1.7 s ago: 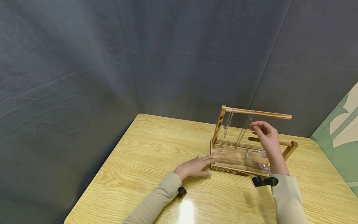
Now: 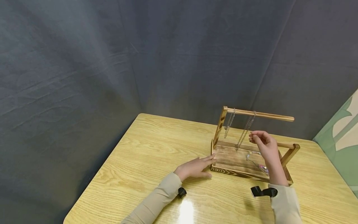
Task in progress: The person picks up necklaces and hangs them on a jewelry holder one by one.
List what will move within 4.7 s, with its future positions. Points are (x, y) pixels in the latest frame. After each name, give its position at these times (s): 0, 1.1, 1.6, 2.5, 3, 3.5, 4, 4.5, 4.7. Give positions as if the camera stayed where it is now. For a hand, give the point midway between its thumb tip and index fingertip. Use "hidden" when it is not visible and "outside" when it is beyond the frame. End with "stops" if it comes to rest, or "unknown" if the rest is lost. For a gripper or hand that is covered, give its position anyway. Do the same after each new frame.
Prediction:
right hand: (256, 134) (255, 137) (255, 137) (255, 142) (256, 145) (255, 147) (253, 149) stops

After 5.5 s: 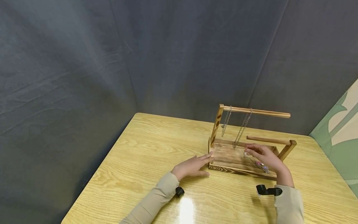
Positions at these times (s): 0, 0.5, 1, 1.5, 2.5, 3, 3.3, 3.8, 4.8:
right hand: (250, 148) (253, 149) (254, 148) (257, 147) (257, 147) (257, 146) (256, 146) (255, 148) (252, 152)

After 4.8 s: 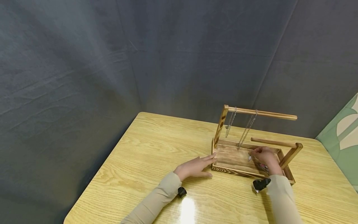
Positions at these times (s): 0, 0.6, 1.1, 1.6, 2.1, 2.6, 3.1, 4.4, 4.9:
right hand: (256, 154) (256, 154) (259, 155) (260, 153) (260, 151) (260, 152) (260, 150) (265, 146) (267, 146)

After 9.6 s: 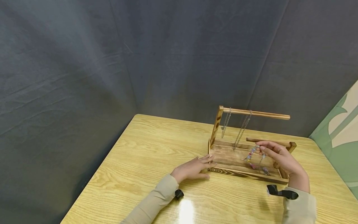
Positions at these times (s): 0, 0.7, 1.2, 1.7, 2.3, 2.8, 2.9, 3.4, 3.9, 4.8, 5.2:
colorful beaded necklace: (256, 158) (257, 156) (256, 154) (255, 151) (253, 149) (252, 147) (252, 147) (251, 146) (250, 144) (247, 140) (246, 138)
right hand: (265, 146) (265, 143) (264, 140) (263, 136) (263, 132) (263, 131) (263, 131) (264, 129) (262, 127) (261, 123) (260, 121)

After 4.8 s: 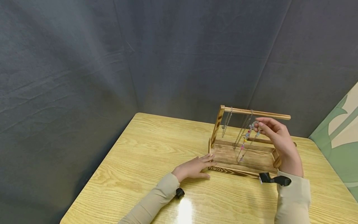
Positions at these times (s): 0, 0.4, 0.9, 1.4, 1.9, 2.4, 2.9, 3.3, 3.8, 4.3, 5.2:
colorful beaded necklace: (248, 139) (247, 137) (246, 134) (245, 132) (247, 132) (250, 131) (258, 131) (258, 131) (261, 131) (265, 132) (271, 133)
right hand: (261, 123) (261, 120) (260, 118) (260, 115) (262, 115) (266, 114) (270, 114) (273, 114) (276, 115) (279, 116) (288, 116)

